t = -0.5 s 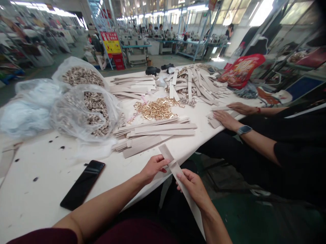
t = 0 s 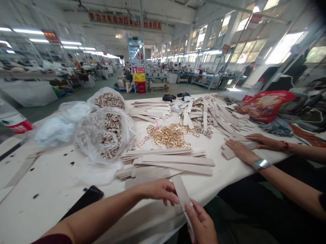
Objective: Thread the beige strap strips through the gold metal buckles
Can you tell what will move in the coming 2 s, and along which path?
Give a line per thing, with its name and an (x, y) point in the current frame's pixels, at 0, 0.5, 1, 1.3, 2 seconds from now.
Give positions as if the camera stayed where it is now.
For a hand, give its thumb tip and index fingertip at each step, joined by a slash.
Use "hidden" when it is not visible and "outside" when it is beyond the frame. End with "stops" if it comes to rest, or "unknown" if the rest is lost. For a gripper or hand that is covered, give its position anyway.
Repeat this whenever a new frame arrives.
beige strap strip: (186, 207) (178, 200) (187, 203) (194, 229) outside
gold metal buckle: hidden hidden (162, 147) (168, 186) outside
left hand: (180, 201)/(182, 201) (159, 144)/(160, 141) (162, 145)/(162, 145) (169, 183)/(177, 181) (180, 243)/outside
right hand: (186, 204)/(182, 199) (178, 199)/(173, 199) (187, 200)/(183, 198) (193, 225)/(188, 211) outside/(177, 242)

